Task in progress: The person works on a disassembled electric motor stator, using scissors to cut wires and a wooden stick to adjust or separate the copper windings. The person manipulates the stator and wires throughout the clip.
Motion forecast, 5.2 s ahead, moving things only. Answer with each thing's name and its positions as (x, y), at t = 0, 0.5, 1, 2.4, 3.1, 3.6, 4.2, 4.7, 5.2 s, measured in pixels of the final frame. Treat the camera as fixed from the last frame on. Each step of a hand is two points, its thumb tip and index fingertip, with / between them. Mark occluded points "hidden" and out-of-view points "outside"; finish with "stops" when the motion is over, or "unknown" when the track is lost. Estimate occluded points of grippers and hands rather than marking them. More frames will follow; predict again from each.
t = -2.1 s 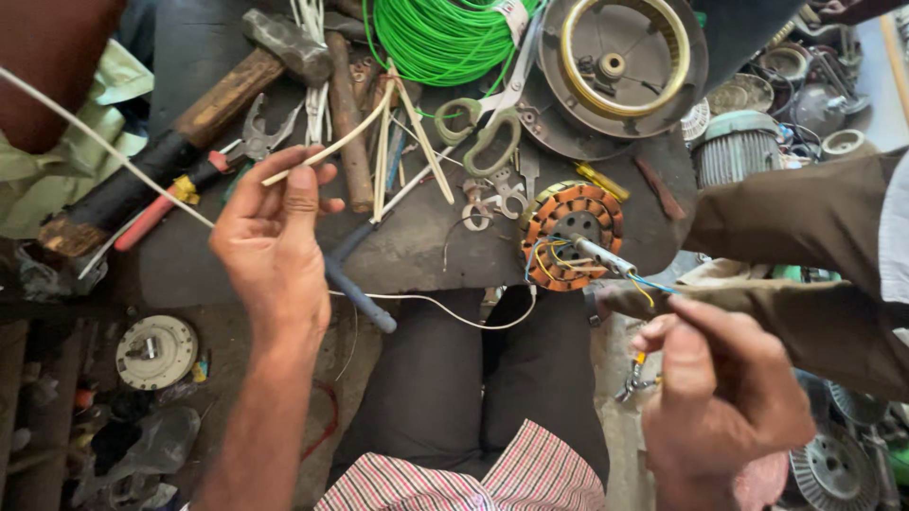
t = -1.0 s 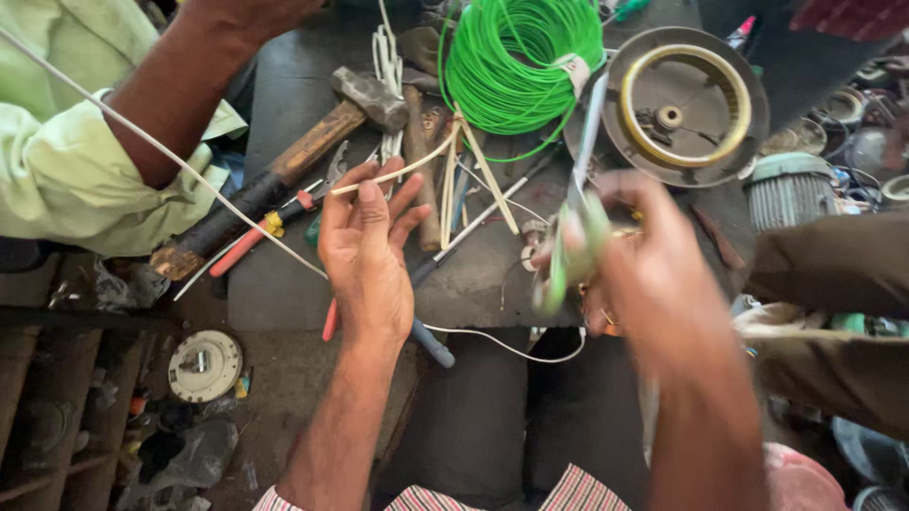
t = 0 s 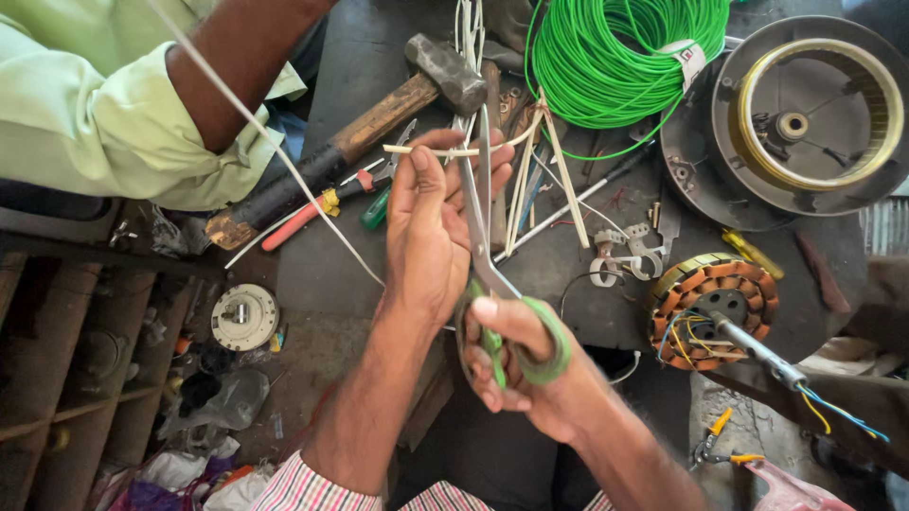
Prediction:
green-handled scissors: (487, 275) (490, 261) (566, 269) outside (594, 207) (658, 199) stops
thin cream stick-like sleeve: (438, 152) (430, 151) (434, 174) outside (497, 359) (621, 443) (729, 371) (759, 374) (746, 378)
left hand: (417, 155)/(459, 140) (422, 155)/(459, 154) (458, 191)/(466, 172) outside (501, 379)/(495, 354) (593, 427)/(599, 411) (687, 352)/(715, 324) (715, 378)/(753, 361) (723, 387)/(759, 376)
right hand: (490, 307)/(478, 344) (475, 296)/(491, 325) (525, 316)/(530, 309) outside (554, 262)/(560, 241) (622, 465)/(626, 426) (689, 375)/(720, 362) (745, 391)/(757, 390) (750, 387)/(748, 399)

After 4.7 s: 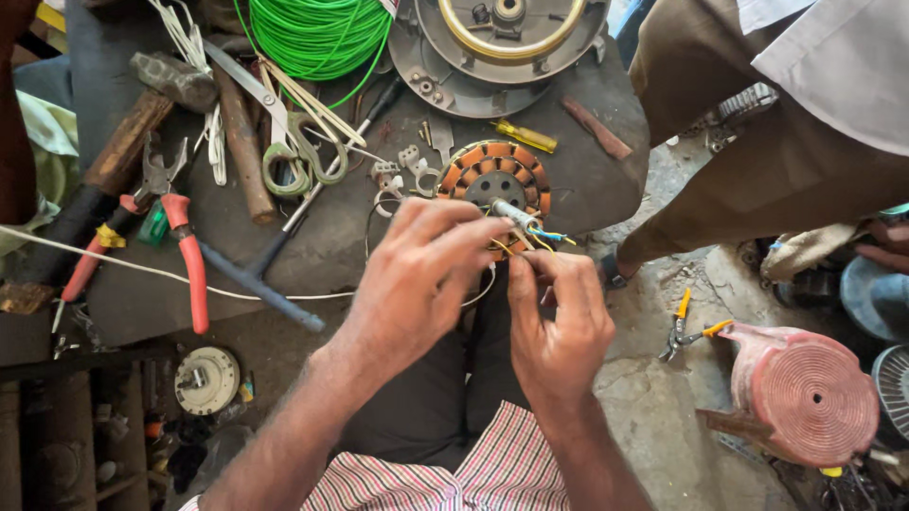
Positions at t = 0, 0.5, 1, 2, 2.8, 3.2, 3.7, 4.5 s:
thin cream stick-like sleeve: (523, 238) (528, 248) (544, 190) (587, 234) (563, 294) (542, 282) (537, 278) (582, 285)
left hand: (473, 260)/(494, 229) (490, 266)/(507, 240) (456, 278)/(483, 252) (499, 272)/(503, 254) (499, 288)/(517, 266) (493, 286)/(520, 262) (494, 285)/(523, 261) (503, 265)/(519, 242)
right hand: (518, 260)/(528, 254) (532, 254)/(541, 266) (506, 242)/(535, 201) (580, 267)/(582, 240) (539, 289)/(547, 272) (566, 290)/(564, 291) (544, 283)/(532, 290) (574, 294)/(580, 273)

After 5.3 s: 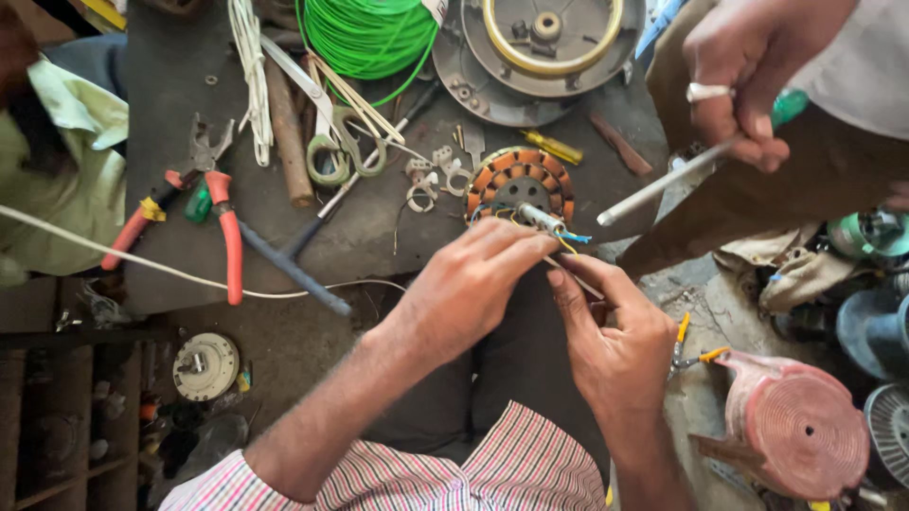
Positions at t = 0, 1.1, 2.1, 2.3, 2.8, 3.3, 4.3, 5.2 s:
thin cream stick-like sleeve: (572, 277) (574, 252) (543, 237) (536, 236) (544, 242) (512, 228) hidden hidden
left hand: (517, 274)/(547, 241) (530, 251)/(536, 210) (519, 247)/(522, 193) (519, 249)/(521, 194) (533, 257)/(530, 217) (546, 257)/(545, 242) (519, 234)/(522, 216) (553, 236)/(544, 226)
right hand: (557, 275)/(571, 255) (559, 247)/(570, 245) (541, 239)/(554, 232) (532, 235)/(546, 226) (575, 265)/(578, 239) (602, 239)/(610, 209) (573, 228)/(574, 230) (568, 234)/(576, 219)

